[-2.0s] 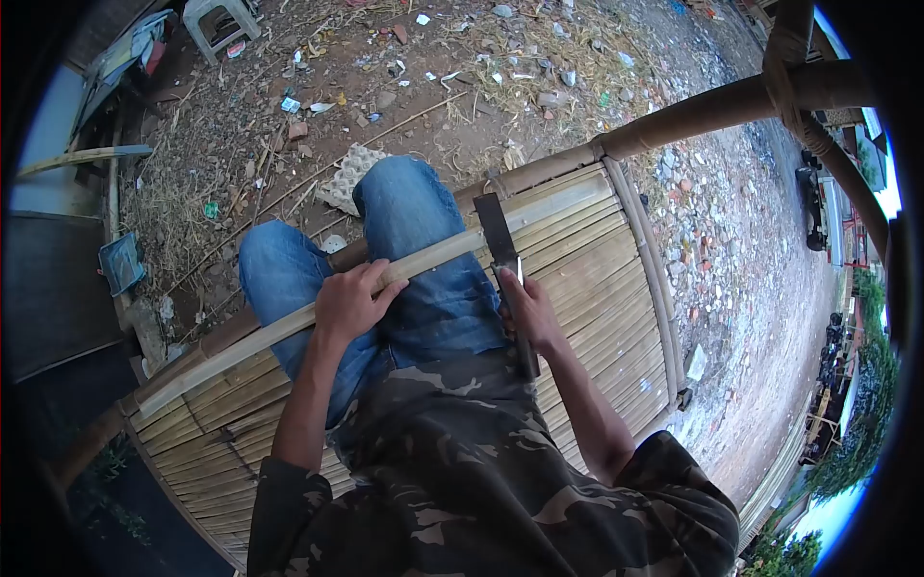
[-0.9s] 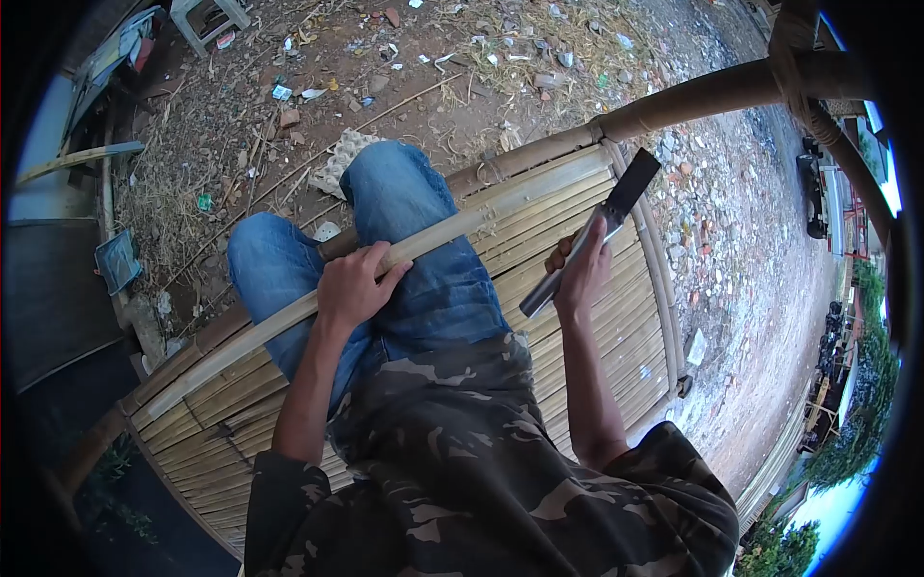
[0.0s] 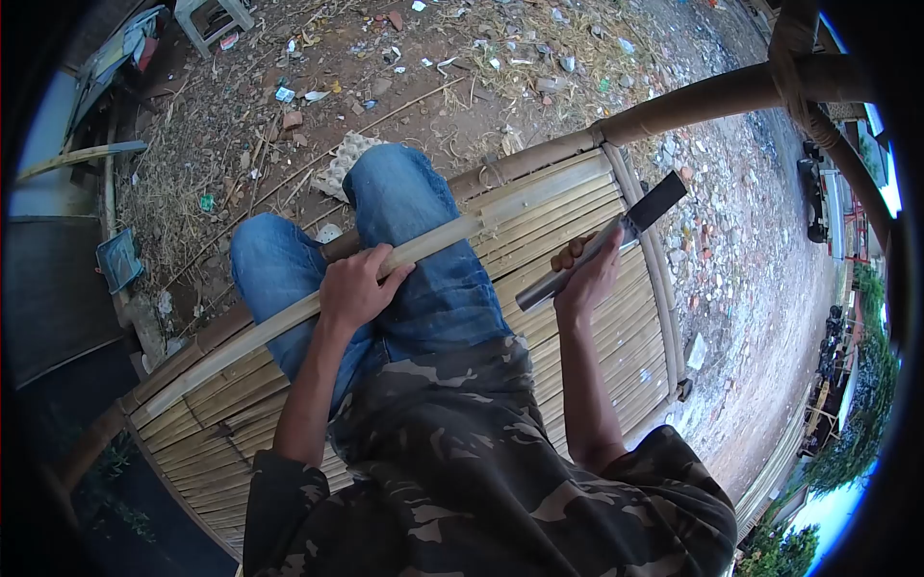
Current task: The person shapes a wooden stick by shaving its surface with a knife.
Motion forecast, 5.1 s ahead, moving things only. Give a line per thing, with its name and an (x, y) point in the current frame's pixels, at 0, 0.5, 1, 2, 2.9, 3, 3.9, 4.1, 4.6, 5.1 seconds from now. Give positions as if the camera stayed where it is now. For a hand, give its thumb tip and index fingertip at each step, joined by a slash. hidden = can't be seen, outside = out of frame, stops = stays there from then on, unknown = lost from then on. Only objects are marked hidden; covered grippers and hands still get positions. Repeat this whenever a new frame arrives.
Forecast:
knife with dark blade and metal handle: (606, 239) (538, 253) (497, 274) (523, 254) (535, 247) (588, 233) (528, 255) (578, 235) (524, 261) (586, 232)
left hand: (413, 268)/(390, 258) (409, 267)/(386, 257) (412, 264)/(388, 253) (407, 268)/(385, 257) (411, 270)/(386, 262) (412, 269)/(387, 263) (394, 259)/(368, 247) (373, 271)/(354, 264) (398, 263)/(374, 261) (401, 270)/(373, 269)
right hand: (605, 227)/(577, 245) (536, 241)/(532, 271) (493, 263)/(496, 294) (523, 238)/(519, 267) (531, 237)/(526, 264) (579, 223)/(556, 246) (525, 240)/(515, 269) (583, 219)/(569, 245) (521, 245)/(519, 274) (588, 223)/(563, 243)

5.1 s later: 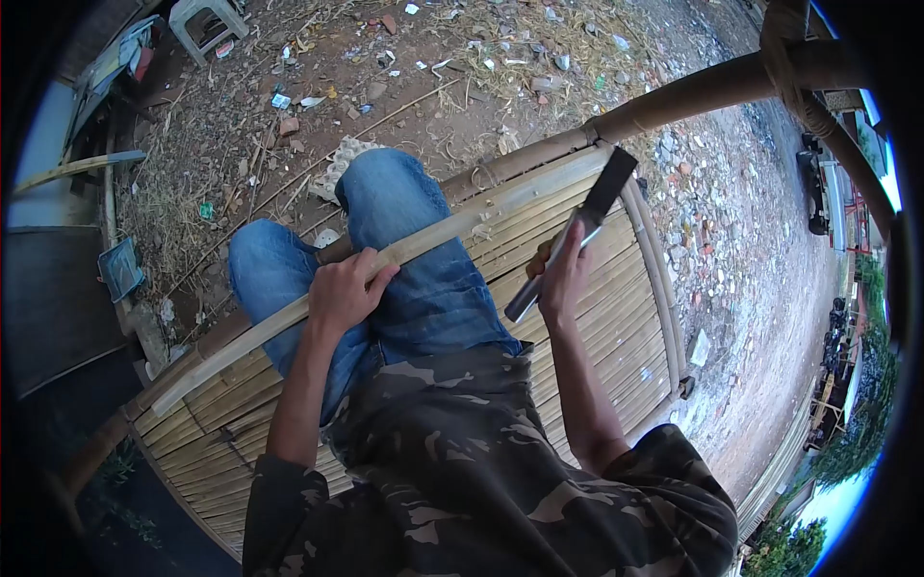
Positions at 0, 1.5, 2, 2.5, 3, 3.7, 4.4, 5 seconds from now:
knife with dark blade and metal handle: (579, 231) (519, 256) (571, 235) (503, 264) (651, 210) (589, 233) (503, 276) (533, 261)
right hand: (581, 222)/(556, 243) (527, 238)/(520, 265) (578, 222)/(555, 246) (497, 253)/(501, 281) (657, 193)/(628, 205) (576, 219)/(557, 241) (491, 271)/(499, 296) (528, 244)/(526, 273)

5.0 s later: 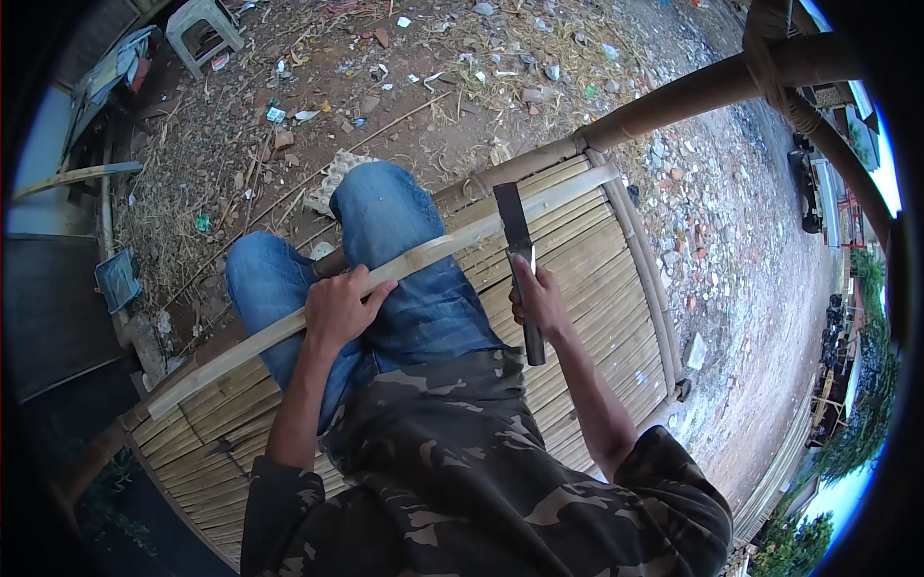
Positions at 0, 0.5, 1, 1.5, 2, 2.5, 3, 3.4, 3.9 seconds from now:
knife with dark blade and metal handle: (523, 268) (601, 233) (553, 253) (504, 279) (531, 256) (581, 237) (510, 268) (559, 244) (635, 235)
right hand: (517, 252)/(516, 281) (595, 223)/(575, 247) (554, 242)/(543, 272) (499, 268)/(504, 295) (528, 243)/(521, 269) (578, 227)/(557, 253) (506, 258)/(503, 285) (560, 231)/(539, 256) (649, 215)/(624, 232)

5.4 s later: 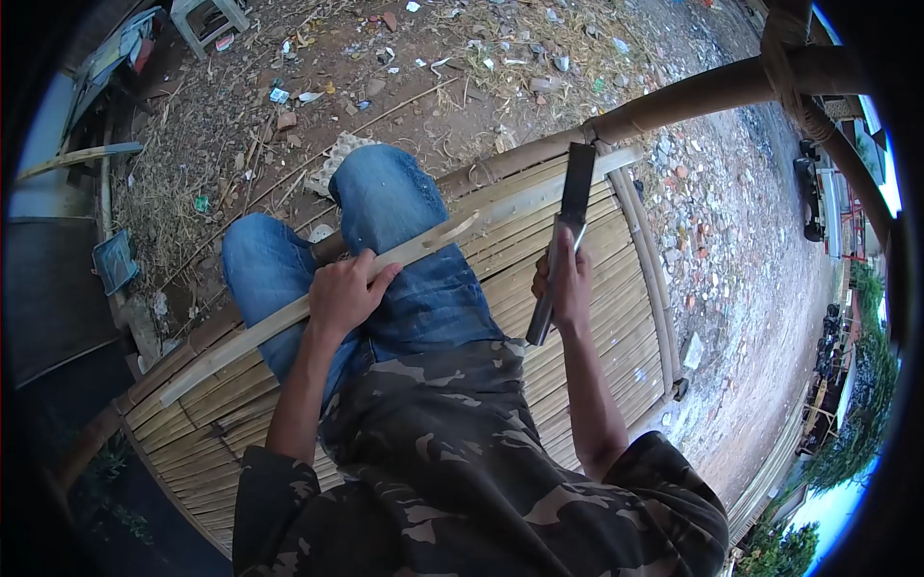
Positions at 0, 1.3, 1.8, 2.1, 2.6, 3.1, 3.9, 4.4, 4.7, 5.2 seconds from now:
knife with dark blade and metal handle: (566, 239) (505, 270) (576, 238) (593, 238) (578, 236) (526, 262) (501, 274) (559, 248) (551, 249) (577, 240)
right hand: (565, 229)/(550, 261) (494, 261)/(498, 287) (572, 229)/(555, 254) (572, 229)/(557, 253) (580, 226)/(560, 253) (527, 246)/(523, 277) (492, 264)/(497, 291) (555, 237)/(537, 261) (530, 242)/(522, 270) (582, 229)/(557, 253)

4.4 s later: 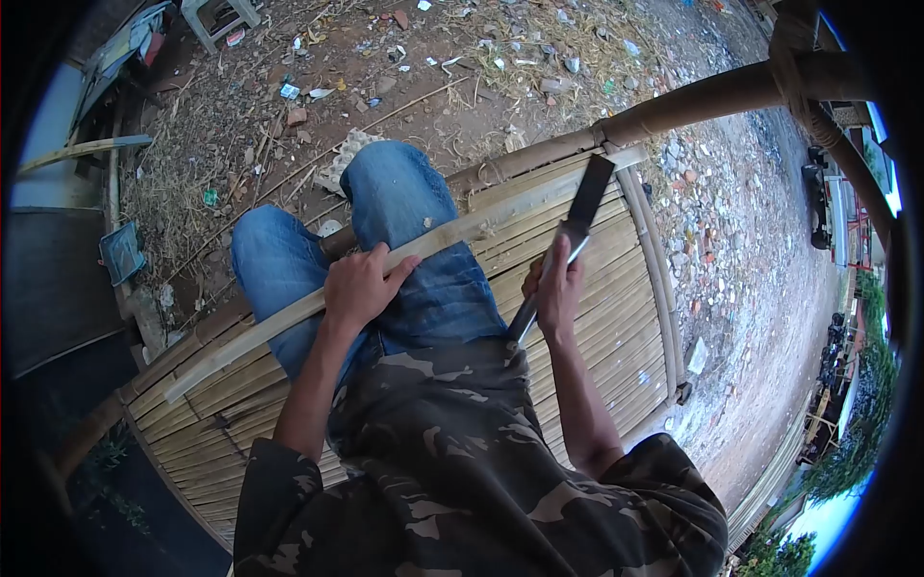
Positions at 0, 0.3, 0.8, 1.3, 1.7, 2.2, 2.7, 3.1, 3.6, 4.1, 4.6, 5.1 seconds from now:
knife with dark blade and metal handle: (567, 247) (559, 248) (585, 239) (627, 224) (534, 251) (535, 253) (593, 237) (512, 263) (592, 240) (616, 231) (596, 232) (537, 250)
left hand: (418, 262)/(380, 273) (417, 262)/(378, 274) (418, 256)/(379, 271) (381, 277)/(356, 275) (400, 271)/(370, 275) (406, 266)/(373, 271) (410, 268)/(376, 275) (411, 263)/(376, 270) (417, 267)/(379, 275) (386, 273)/(357, 278) (406, 266)/(373, 274) (407, 267)/(373, 277)
right hand: (564, 235)/(545, 259) (539, 240)/(531, 268) (591, 228)/(565, 252) (634, 207)/(615, 232) (529, 237)/(526, 269) (530, 241)/(525, 270) (600, 224)/(576, 248) (505, 254)/(505, 284) (596, 230)/(571, 254) (625, 213)/(606, 236) (599, 222)/(574, 244) (538, 238)/(530, 269)

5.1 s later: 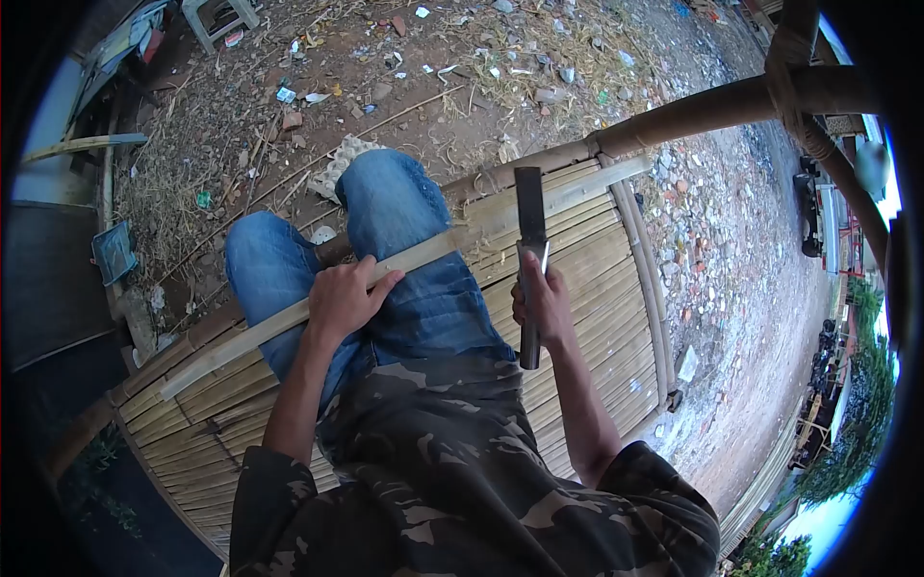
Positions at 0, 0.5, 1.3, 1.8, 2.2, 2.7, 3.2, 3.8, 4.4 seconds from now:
knife with dark blade and metal handle: (531, 261) (494, 290) (507, 273) (575, 250) (489, 284) (532, 262) (671, 237) (482, 289) (499, 277)
left hand: (402, 277)/(367, 286) (405, 273)/(370, 282) (405, 273)/(369, 282) (405, 278)/(369, 286) (405, 270)/(367, 278) (409, 272)/(372, 279) (374, 288)/(345, 291) (394, 278)/(360, 285) (393, 279)/(357, 287)
right hand: (533, 249)/(523, 279) (484, 284)/(490, 312) (497, 262)/(503, 294) (559, 243)/(542, 273) (478, 276)/(493, 305) (528, 250)/(519, 281) (685, 221)/(657, 236) (479, 280)/(487, 307) (489, 268)/(488, 291)

